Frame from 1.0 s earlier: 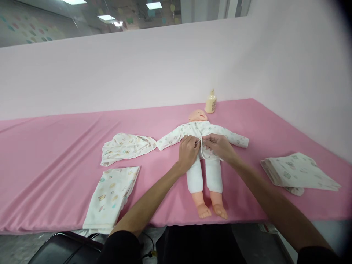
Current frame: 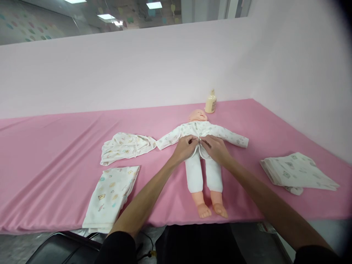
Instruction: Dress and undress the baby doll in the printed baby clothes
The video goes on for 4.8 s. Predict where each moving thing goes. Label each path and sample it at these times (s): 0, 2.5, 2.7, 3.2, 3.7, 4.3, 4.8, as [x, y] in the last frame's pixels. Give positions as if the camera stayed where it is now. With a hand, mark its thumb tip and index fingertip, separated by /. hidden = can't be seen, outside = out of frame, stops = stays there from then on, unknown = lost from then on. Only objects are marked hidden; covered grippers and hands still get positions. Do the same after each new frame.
white printed baby pants: [298, 172] [291, 185] [268, 222] outside outside outside outside
left hand: [198, 139]/[200, 144] [235, 207]/[223, 172] [268, 243]/[262, 197] outside/[234, 243] outside/[224, 242] outside outside
right hand: [201, 141]/[198, 142] [321, 176]/[307, 170] [285, 200]/[267, 184] outside outside unknown

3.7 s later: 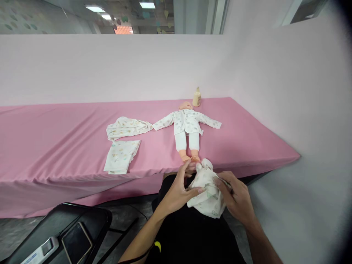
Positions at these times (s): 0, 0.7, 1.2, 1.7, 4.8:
white printed baby pants: [207, 191] [190, 185] [191, 182] [193, 193] [210, 207]
left hand: [204, 188]/[193, 160] [185, 165]/[190, 158] [173, 189]/[170, 181] [167, 185]/[169, 180] [191, 204]/[194, 194]
right hand: [217, 181]/[214, 179] [200, 153]/[200, 156] [201, 162]/[205, 163] [212, 178]/[224, 172] unknown

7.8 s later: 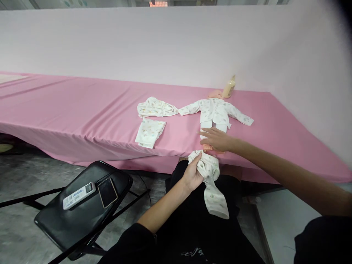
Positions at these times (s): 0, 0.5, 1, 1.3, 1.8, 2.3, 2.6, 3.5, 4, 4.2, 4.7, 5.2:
white printed baby pants: [210, 177] [209, 168] [212, 162] [212, 162] [211, 159] [214, 154] [215, 155] [210, 144] [209, 145] [209, 145] [209, 147] [214, 151]
left hand: [202, 153]/[208, 153] [199, 142]/[206, 139] [204, 134]/[210, 132] [205, 134]/[212, 132] [201, 133]/[209, 133] [201, 133]/[209, 132] [201, 133]/[209, 130] [199, 141]/[201, 137] [195, 139]/[199, 138] [195, 141]/[199, 141] [195, 155]/[195, 152] [225, 134]/[217, 132]
right hand: [208, 145]/[202, 145] [206, 139]/[200, 140] [213, 135]/[206, 132] [209, 148]/[214, 141] [215, 141]/[222, 137] unknown

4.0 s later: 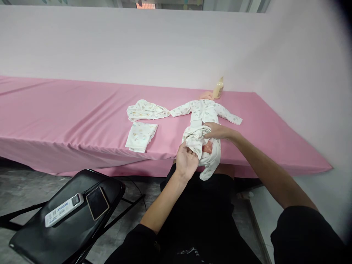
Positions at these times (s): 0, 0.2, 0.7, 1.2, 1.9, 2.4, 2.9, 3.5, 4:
white printed baby pants: [201, 146] [202, 146] [202, 148] [206, 152] [202, 146] [202, 149] [202, 149] [202, 151] [202, 153]
left hand: [187, 141]/[191, 140] [187, 143]/[191, 143] [188, 158]/[188, 155] [216, 135]/[209, 133] [213, 127]/[207, 123] [218, 135]/[207, 130] [220, 137]/[207, 131] [213, 145]/[207, 136] [210, 146]/[215, 146]
right hand: [206, 137]/[204, 132] [205, 130]/[203, 129] [211, 140]/[216, 132] [225, 155]/[227, 158] [218, 155]/[216, 156] [214, 150]/[211, 157] [210, 154]/[210, 147] [219, 152]/[214, 150] [212, 163]/[208, 155]

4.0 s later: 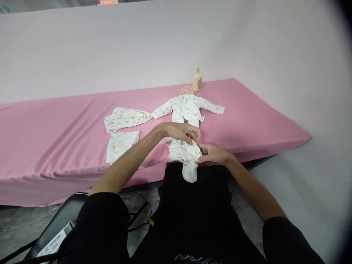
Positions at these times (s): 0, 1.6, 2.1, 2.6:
white printed baby pants: [185, 154] [190, 151] [190, 151] [193, 153]
left hand: [192, 146]/[197, 144] [196, 131]/[194, 137] [184, 146]/[188, 142] [187, 150]/[187, 144]
right hand: [197, 162]/[193, 154] [198, 138]/[201, 136] [189, 131]/[189, 132] [191, 134]/[190, 131]

